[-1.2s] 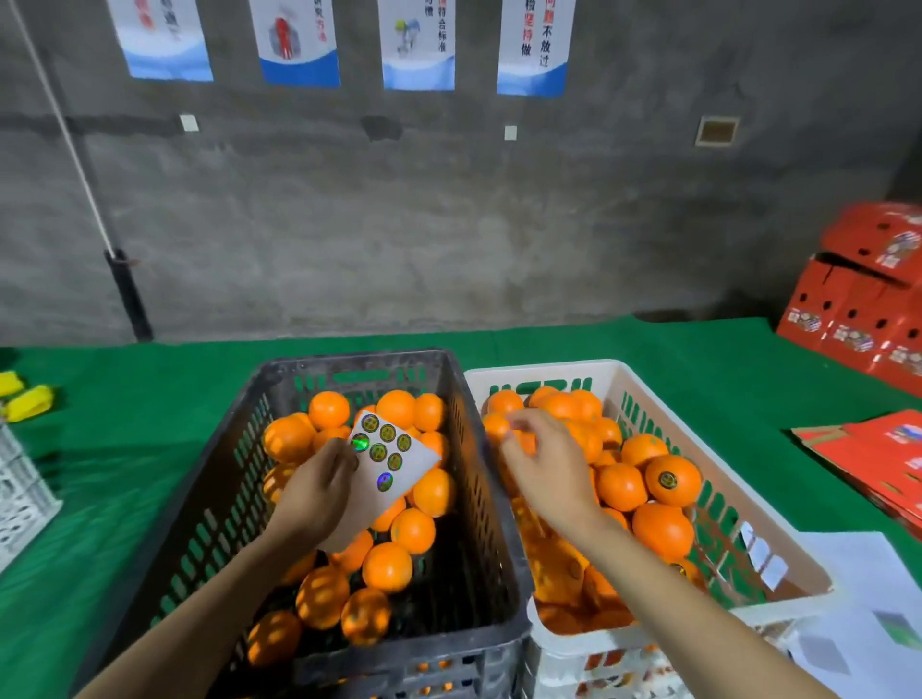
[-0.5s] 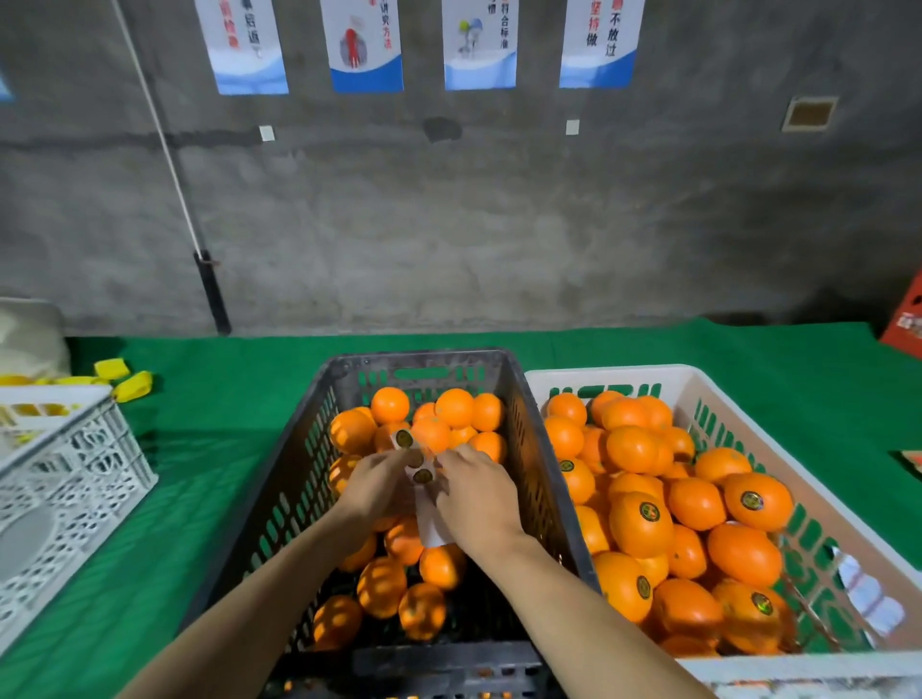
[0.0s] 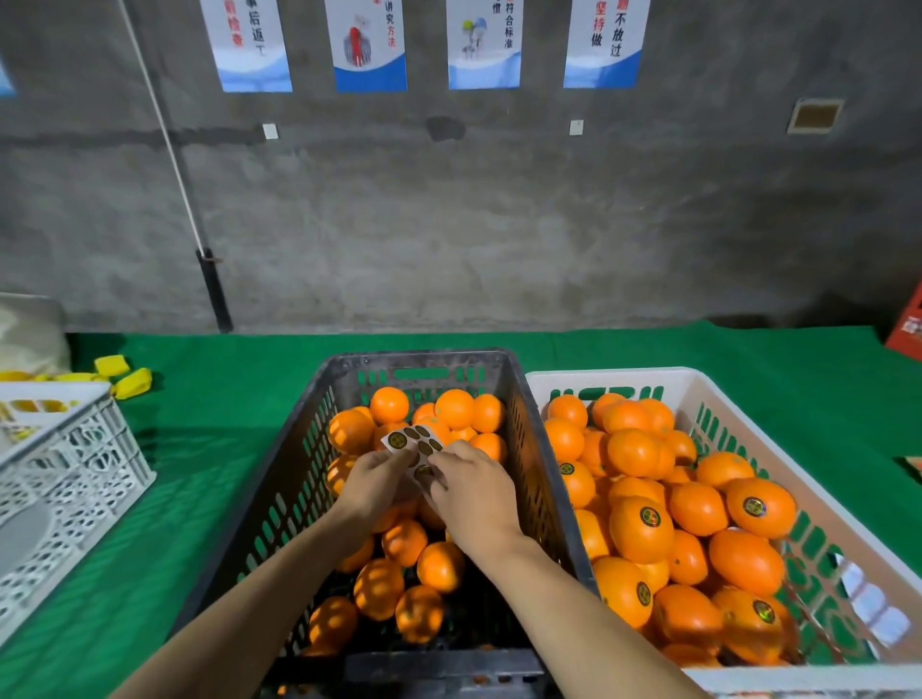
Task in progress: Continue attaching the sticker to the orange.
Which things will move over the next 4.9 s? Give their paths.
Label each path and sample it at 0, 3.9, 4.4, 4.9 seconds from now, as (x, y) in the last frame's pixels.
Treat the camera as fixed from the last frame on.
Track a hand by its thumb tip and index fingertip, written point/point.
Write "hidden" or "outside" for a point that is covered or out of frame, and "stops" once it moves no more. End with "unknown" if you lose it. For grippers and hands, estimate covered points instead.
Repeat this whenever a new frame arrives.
white sticker sheet: (412, 447) (417, 452) (390, 414) (404, 430)
orange: hidden (468, 628) (507, 408) (597, 464)
left hand: (412, 442)/(427, 471) (417, 454)/(402, 478) (398, 442)/(383, 472) (407, 453)/(392, 478)
right hand: (431, 469)/(427, 452) (454, 610)/(456, 574) (502, 449)/(499, 389) (519, 441)/(546, 389)

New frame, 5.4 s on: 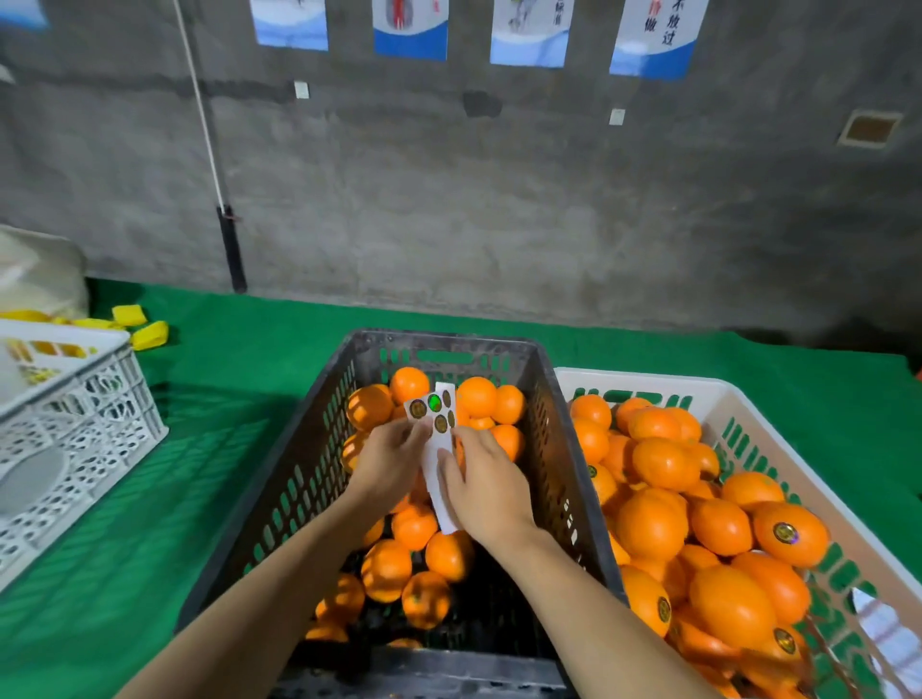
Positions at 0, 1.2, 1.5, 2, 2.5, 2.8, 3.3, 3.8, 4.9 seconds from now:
white sticker sheet: (436, 440) (435, 476) (403, 447) (440, 430) (461, 438) (460, 438) (464, 438) (462, 436) (424, 466)
orange: (405, 643) (405, 643) (405, 643) (405, 643) (405, 643) (405, 643) (405, 643) (388, 653) (580, 401)
round foil sticker: hidden (461, 457) (458, 468) (413, 608) (410, 646) (404, 652) hidden hidden (567, 404)
left hand: (429, 416)/(422, 453) (431, 429)/(440, 468) (398, 419)/(399, 439) (418, 435)/(415, 450) (440, 439)/(439, 442) (444, 442)/(444, 442) (445, 443)/(444, 448) (445, 443)/(441, 449) (401, 410)/(410, 428)
right hand: (443, 446)/(452, 425) (445, 448)/(445, 456) (448, 464)/(442, 474) (420, 602)/(420, 598) (426, 627)/(418, 636) (410, 640)/(411, 637) (435, 618)/(435, 613) (410, 634)/(422, 624) (552, 415)/(595, 384)

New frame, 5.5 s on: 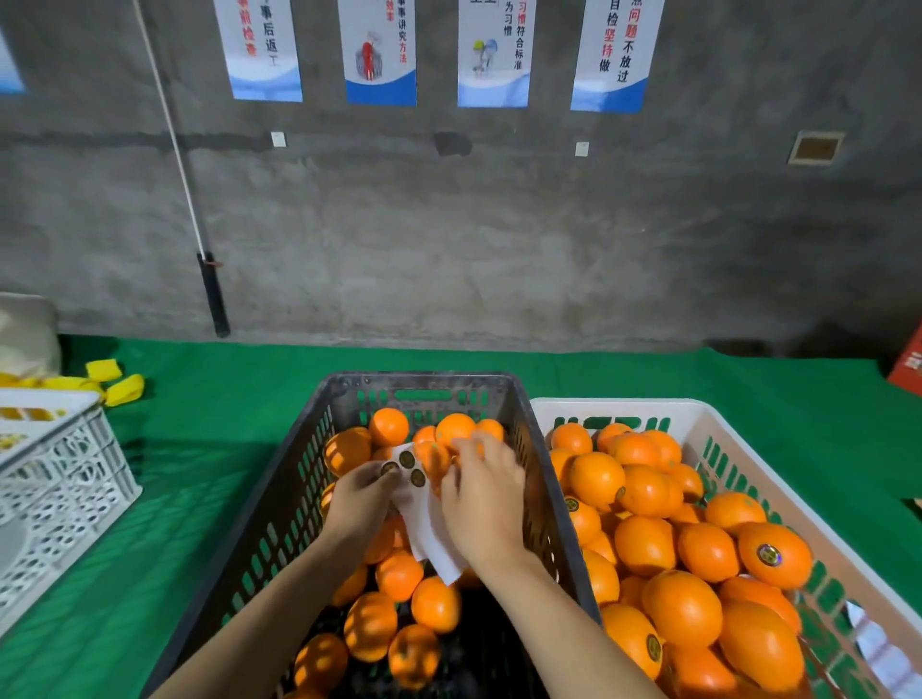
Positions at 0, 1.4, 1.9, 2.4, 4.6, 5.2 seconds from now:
white sticker sheet: (419, 507) (417, 523) (400, 525) (402, 494) (388, 460) (394, 481)
orange: outside outside outside outside (335, 622) (613, 465)
left hand: (396, 469)/(409, 479) (403, 463)/(407, 482) (381, 491)/(378, 489) (396, 482)/(386, 491) (373, 464)/(362, 475) (389, 477)/(373, 492)
right hand: (451, 464)/(454, 437) (421, 478)/(416, 482) (369, 656)/(364, 652) (326, 696)/(308, 688) (350, 635)/(374, 590) (600, 478)/(622, 453)

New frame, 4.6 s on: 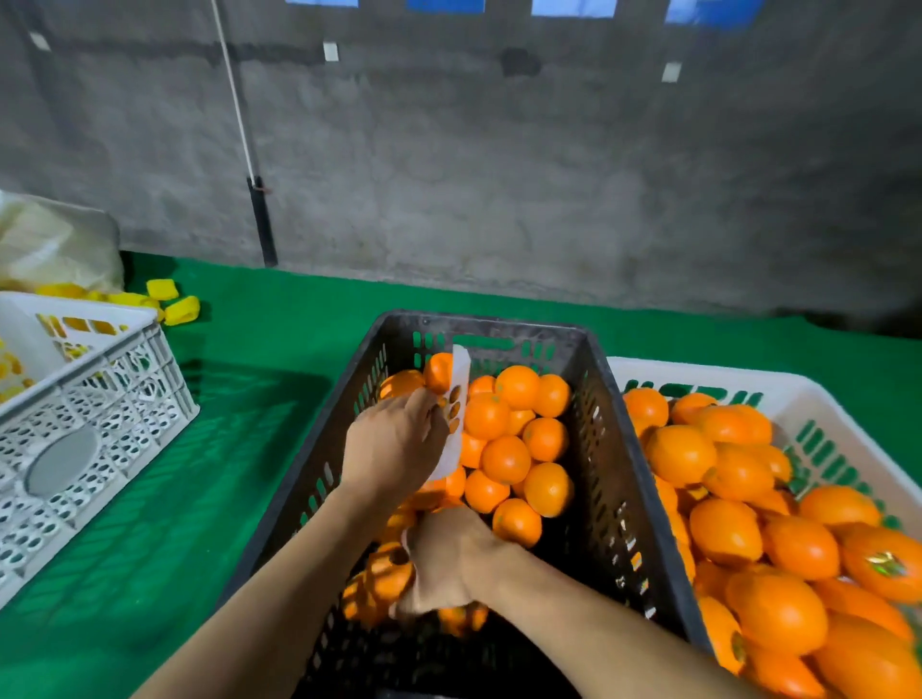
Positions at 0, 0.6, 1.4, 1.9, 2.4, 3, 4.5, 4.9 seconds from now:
white sticker sheet: (452, 411) (459, 434) (489, 473) (463, 431) (442, 435) (400, 434) (410, 413) (416, 452)
orange: (393, 572) (733, 448) hidden hidden hidden hidden hidden hidden
round foil sticker: hidden hidden hidden hidden hidden hidden (466, 449) (484, 591)
left hand: (436, 413)/(425, 424) (455, 430)/(436, 443) (476, 441)/(469, 457) (455, 420)/(457, 448) (433, 443)/(452, 452) (431, 445)/(432, 477) (442, 412)/(416, 456) (436, 449)/(408, 471)
right hand: (405, 584)/(428, 540) (706, 459)/(728, 432) (644, 441)/(638, 437) (469, 460)/(475, 436) (461, 478)/(462, 443) (454, 482)/(446, 439) (472, 448)/(470, 457) (491, 577)/(485, 580)

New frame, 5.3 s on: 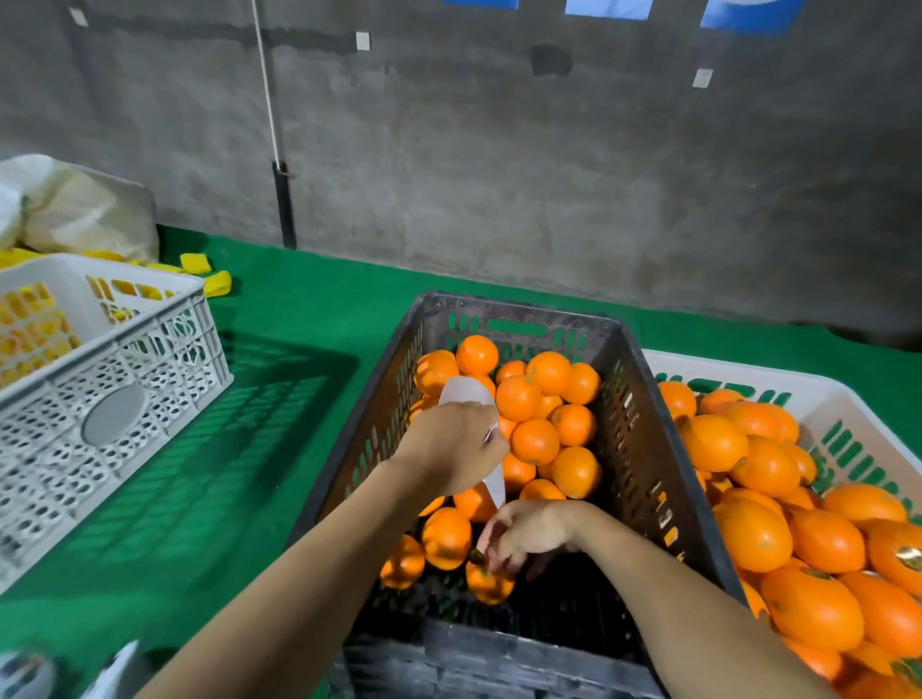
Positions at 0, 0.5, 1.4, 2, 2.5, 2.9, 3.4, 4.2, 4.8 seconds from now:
white sticker sheet: (475, 425) (475, 430) (475, 432) (476, 438) (451, 400) (460, 416) (456, 384) (450, 388) (465, 357)
orange: (490, 576) (490, 576) (496, 602) (487, 604) (510, 487) (607, 354) (697, 398) (699, 407) (699, 407)
round foil sticker: (480, 556) (486, 558) (496, 618) hidden hidden hidden hidden hidden hidden
left hand: (498, 426)/(472, 441) (492, 427)/(469, 441) (494, 428)/(469, 443) (493, 430)/(469, 445) (457, 397)/(455, 414) (462, 395)/(449, 419) (453, 398)/(456, 410) (460, 402)/(473, 412) (455, 366)/(484, 385)
right hand: (494, 562)/(481, 556) (502, 562)/(497, 558) (509, 592)/(521, 561) (486, 624)/(490, 579) (485, 505)/(511, 486) (584, 382)/(607, 330) (658, 403)/(702, 379) (472, 406)/(475, 380) (487, 443)/(465, 405)

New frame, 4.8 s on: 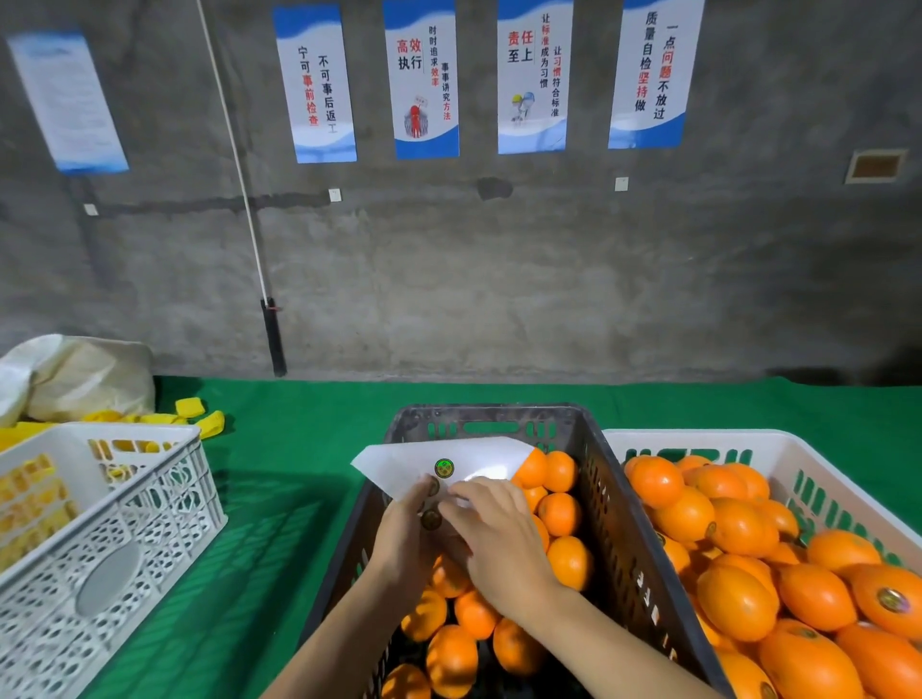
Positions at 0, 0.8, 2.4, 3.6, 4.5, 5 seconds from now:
white sticker sheet: (438, 468) (444, 480) (493, 509) (497, 512) (493, 507) (501, 511)
orange: (568, 562) (568, 562) (568, 562) (562, 556) (607, 457) (673, 428)
left hand: (430, 479)/(459, 492) (432, 475)/(470, 516) (491, 506)/(467, 517) (497, 517)/(473, 520) (493, 500)/(473, 506) (496, 520)/(478, 527)
right hand: (470, 549)/(443, 514) (456, 527)/(447, 501) (560, 553)/(566, 557) (557, 560)/(576, 526) (587, 479)/(598, 409) (650, 429)/(686, 398)

